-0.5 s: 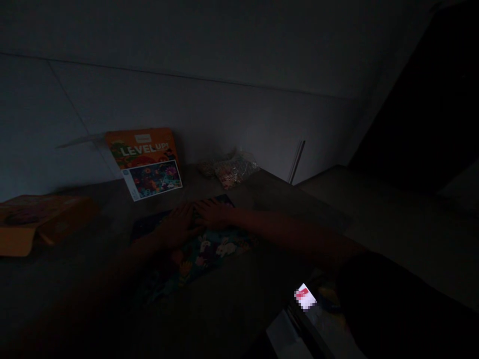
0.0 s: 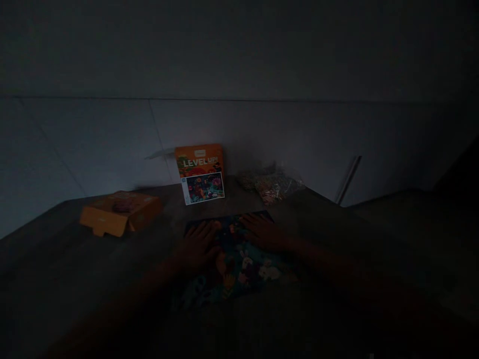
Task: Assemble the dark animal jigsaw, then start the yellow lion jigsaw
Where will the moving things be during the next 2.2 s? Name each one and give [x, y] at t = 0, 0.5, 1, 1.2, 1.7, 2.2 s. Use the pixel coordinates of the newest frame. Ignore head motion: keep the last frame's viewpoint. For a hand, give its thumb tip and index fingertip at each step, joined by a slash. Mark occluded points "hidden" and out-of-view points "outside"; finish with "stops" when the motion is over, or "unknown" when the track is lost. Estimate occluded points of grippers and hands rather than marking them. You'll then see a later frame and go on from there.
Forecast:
dark animal jigsaw puzzle: [231, 257] [228, 256] [220, 256] stops
left hand: [219, 248]/[218, 227] [214, 268]/[218, 242] [215, 261]/[216, 238] [209, 253]/[209, 237] [204, 249]/[205, 242] [203, 249]/[206, 243]
right hand: [241, 236]/[239, 219] [228, 258]/[224, 235] [234, 249]/[229, 227] [238, 242]/[234, 224] [240, 241]/[235, 230] [239, 237]/[236, 225]

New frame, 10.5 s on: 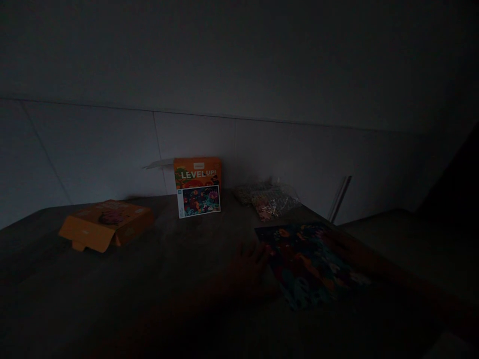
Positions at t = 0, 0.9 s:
dark animal jigsaw puzzle: [314, 261] [320, 235]
left hand: [283, 294]/[273, 250] [207, 275]/[216, 265]
right hand: [325, 241]/[318, 234] [248, 177]/[251, 178]

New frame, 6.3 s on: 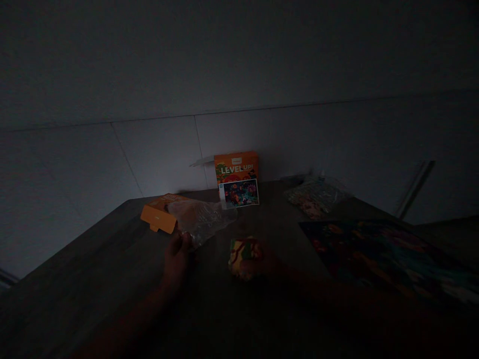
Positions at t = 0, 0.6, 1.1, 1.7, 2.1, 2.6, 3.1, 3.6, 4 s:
clear plastic bag: [202, 219] [290, 158] [292, 166] [294, 175] stops
stack of yellow jigsaw pieces: [245, 256] [241, 270] [236, 256] [231, 256] [232, 263] [231, 257] [233, 266] [233, 255] [236, 258]
left hand: [192, 231]/[190, 239] [276, 158]/[275, 165] [236, 250]/[240, 232] [222, 262]/[226, 244] [228, 279]/[229, 247] [223, 268]/[225, 247] [232, 285]/[230, 254] [218, 258]/[218, 246] [224, 279]/[224, 240]
right hand: [241, 264]/[234, 245] [239, 298]/[230, 254] [227, 284]/[230, 242] [234, 272]/[232, 237] [237, 283]/[230, 244] [240, 274]/[233, 239] [239, 279]/[232, 253] [238, 263]/[235, 244] [239, 265]/[233, 248]

